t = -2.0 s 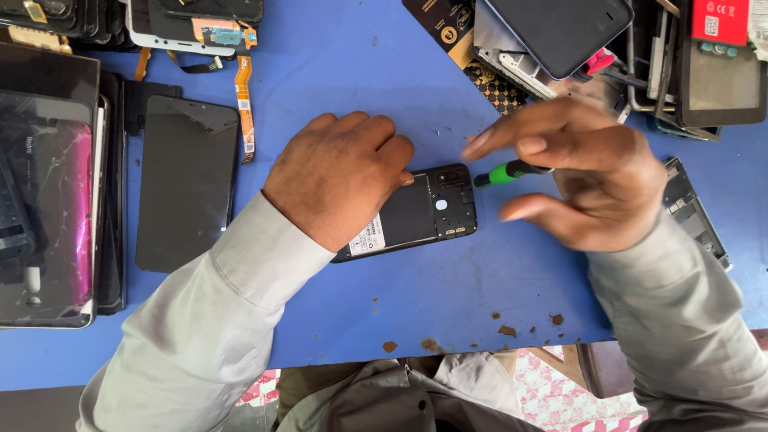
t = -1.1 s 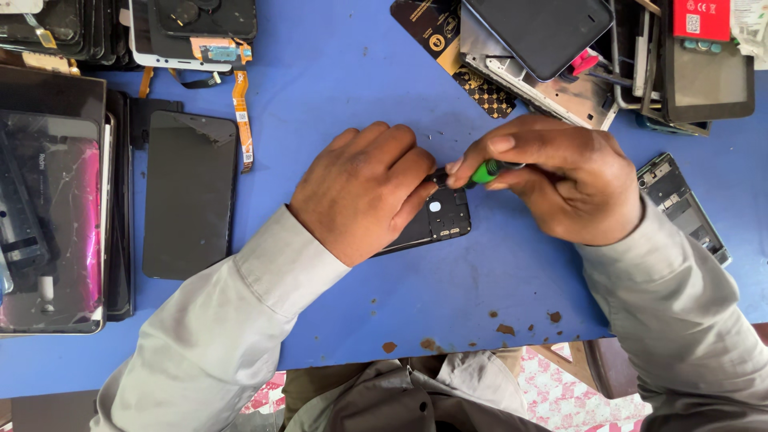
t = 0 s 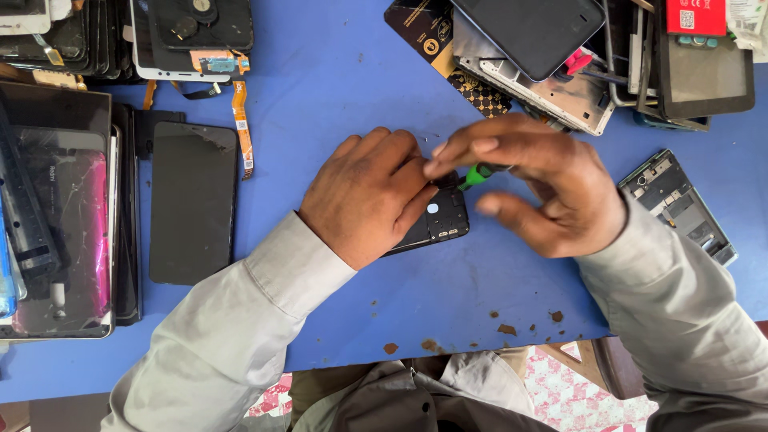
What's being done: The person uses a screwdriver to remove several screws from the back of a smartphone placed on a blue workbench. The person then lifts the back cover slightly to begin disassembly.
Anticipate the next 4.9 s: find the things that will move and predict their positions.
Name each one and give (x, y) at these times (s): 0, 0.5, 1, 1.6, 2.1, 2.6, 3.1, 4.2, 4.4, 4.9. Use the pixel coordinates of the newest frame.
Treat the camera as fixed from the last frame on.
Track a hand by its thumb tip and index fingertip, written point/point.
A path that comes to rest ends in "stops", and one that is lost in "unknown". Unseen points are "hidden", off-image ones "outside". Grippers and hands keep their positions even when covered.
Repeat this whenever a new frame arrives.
green and black screwdriver: (478, 175) (551, 122) (489, 191) (481, 177) (468, 185) (454, 190) (444, 199) (453, 188) stops
left hand: (431, 195)/(425, 179) (431, 201)/(425, 175) (411, 227)/(396, 172) (405, 199)/(393, 169) (403, 198)/(395, 172) (405, 198)/(394, 175) (404, 197)/(395, 176) (406, 193)/(394, 178) (406, 194)/(395, 177) (404, 197)/(386, 170)
right hand: (473, 201)/(477, 154) (537, 139)/(583, 49) (490, 198)/(457, 174) (506, 170)/(511, 133) (490, 181)/(480, 146) (461, 192)/(462, 170) (449, 212)/(444, 194) (451, 193)/(462, 163) (460, 210)/(477, 161) (450, 202)/(461, 166)

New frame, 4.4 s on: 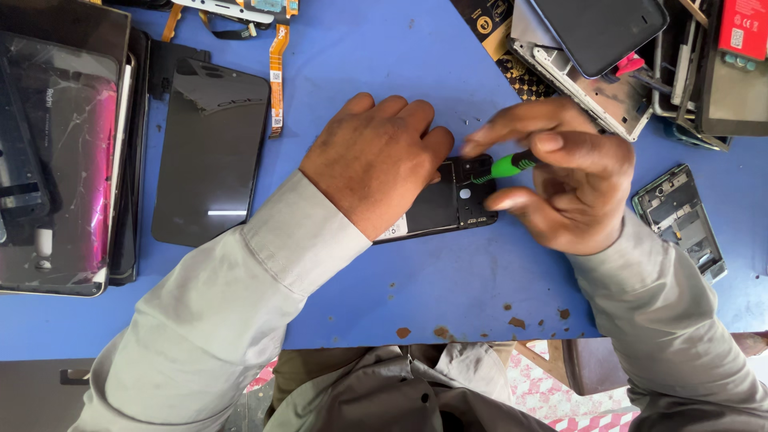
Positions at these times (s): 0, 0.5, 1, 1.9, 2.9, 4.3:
green and black screwdriver: (505, 167) (504, 172) (508, 168) (508, 173) (528, 180) (550, 149)
left hand: (432, 175)/(425, 156) (430, 179)/(417, 147) (422, 146)/(410, 135) (429, 151)/(413, 141) (437, 184)/(432, 180) (409, 159)/(417, 148)
right hand: (501, 196)/(541, 145) (489, 187)/(529, 148) (496, 189)/(530, 143) (503, 176)/(540, 135) (515, 188)/(577, 126) (523, 151)/(602, 94)

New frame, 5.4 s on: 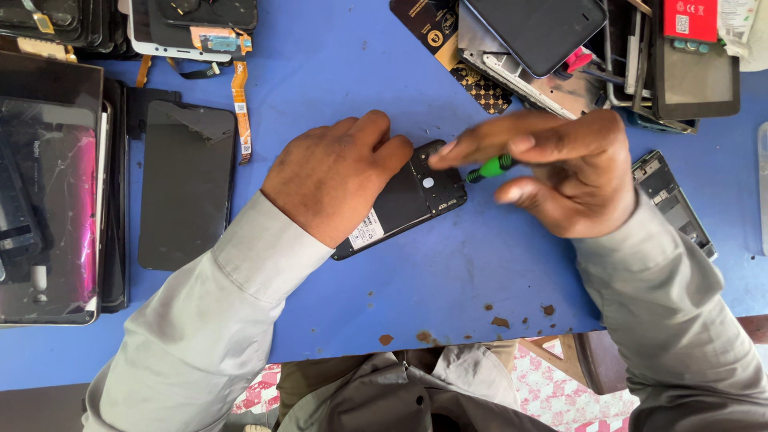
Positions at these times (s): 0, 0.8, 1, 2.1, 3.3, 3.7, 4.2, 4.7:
green and black screwdriver: (492, 167) (487, 162) (488, 162) (488, 152) (519, 115) (494, 189) (481, 198) (478, 197)
right hand: (498, 186)/(502, 154) (498, 166)/(504, 132) (480, 176)/(510, 131) (495, 178)/(507, 120) (524, 121)/(571, 48) (481, 192)/(466, 161) (479, 202)/(467, 186) (477, 210)/(467, 185)

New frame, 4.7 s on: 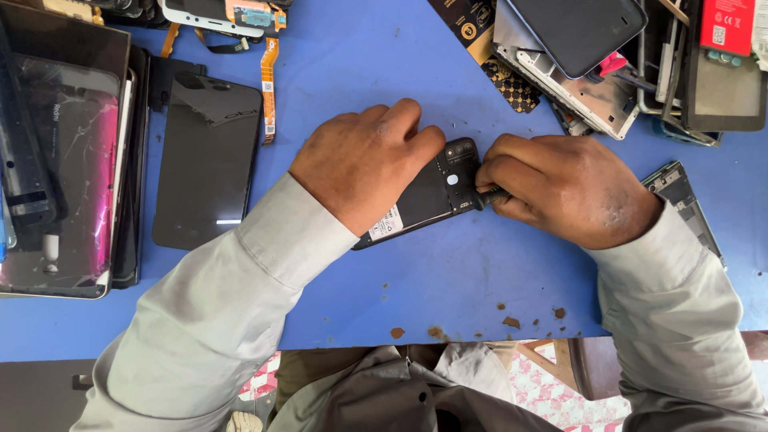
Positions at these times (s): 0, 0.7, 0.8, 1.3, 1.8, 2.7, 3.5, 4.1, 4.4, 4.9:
green and black screwdriver: (499, 194) (501, 190) (500, 191) (492, 196) (486, 206) (462, 232) (478, 227) (473, 225) (498, 205) (500, 205)
right hand: (496, 208)/(490, 182) (491, 203)/(492, 174) (491, 204)/(491, 176) (496, 208)/(492, 181) (491, 215)/(485, 193) (479, 231)/(466, 212) (480, 236)/(469, 215) (479, 234)/(473, 209) (491, 212)/(482, 194) (491, 216)/(487, 197)

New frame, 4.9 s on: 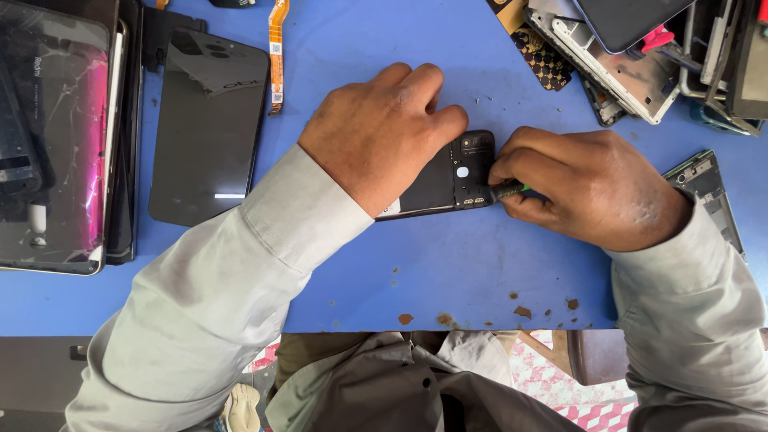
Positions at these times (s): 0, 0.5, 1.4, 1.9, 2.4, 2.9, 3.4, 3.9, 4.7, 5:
green and black screwdriver: (518, 188) (507, 191) (502, 191) (492, 196) (510, 188) (548, 151) (545, 111) (530, 76) (593, 102) (571, 143)
black smartphone with exposed battery: (419, 179) (418, 180) (425, 177) (426, 176) (428, 175) (428, 171) (397, 176) (364, 146) (428, 162) (427, 164)
left hand: (425, 138)/(432, 130) (420, 133)/(426, 126) (438, 221)/(460, 133) (441, 217)/(460, 133) (436, 216)/(462, 136) (435, 215)/(470, 136) (398, 212)/(431, 124) (364, 183)/(390, 95) (445, 182)/(458, 122) (452, 188)/(464, 128)
right hand: (507, 199)/(505, 179) (505, 204)/(503, 175) (509, 204)/(506, 176) (510, 200)/(503, 173) (510, 201)/(504, 174) (531, 163)/(529, 140) (498, 143)/(547, 62) (485, 117)/(557, 30) (568, 110)/(674, 36) (549, 141)/(623, 81)

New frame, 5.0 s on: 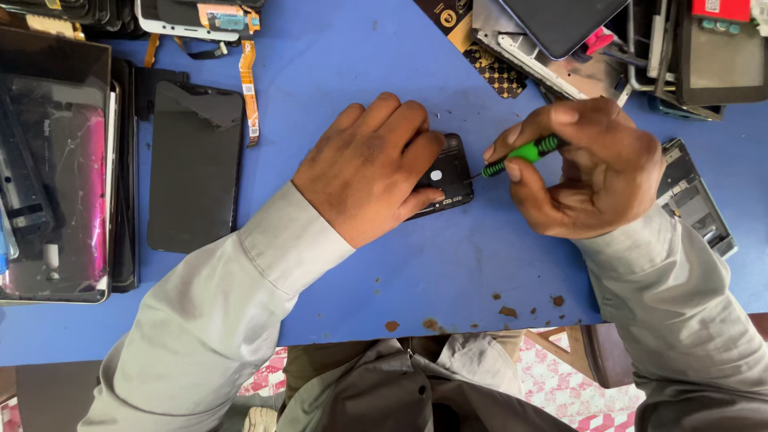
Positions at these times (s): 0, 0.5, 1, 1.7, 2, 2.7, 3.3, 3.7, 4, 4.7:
green and black screwdriver: (523, 154) (514, 163) (514, 166) (487, 179) (494, 166) (493, 162) (492, 159) (486, 169) (516, 138) (526, 85)
black smartphone with exposed battery: (403, 184) (404, 185) (405, 185) (405, 185) (405, 186) (398, 186) (392, 182) (391, 179) (392, 180) (377, 184)
left hand: (430, 204)/(432, 148) (431, 204)/(430, 152) (432, 205)/(431, 153) (433, 204)/(431, 153) (431, 205)/(430, 154) (439, 183)/(439, 157) (443, 189)/(446, 176) (445, 191)/(447, 180) (445, 191)/(449, 180) (432, 182)/(429, 170)
right hand: (510, 153)/(550, 97) (497, 161)/(528, 121) (494, 165)/(527, 125) (475, 196)/(489, 164) (486, 199)/(497, 147) (491, 184)/(495, 145) (478, 176)/(486, 136) (464, 191)/(478, 135) (492, 152)/(526, 79) (501, 109)/(534, 47)

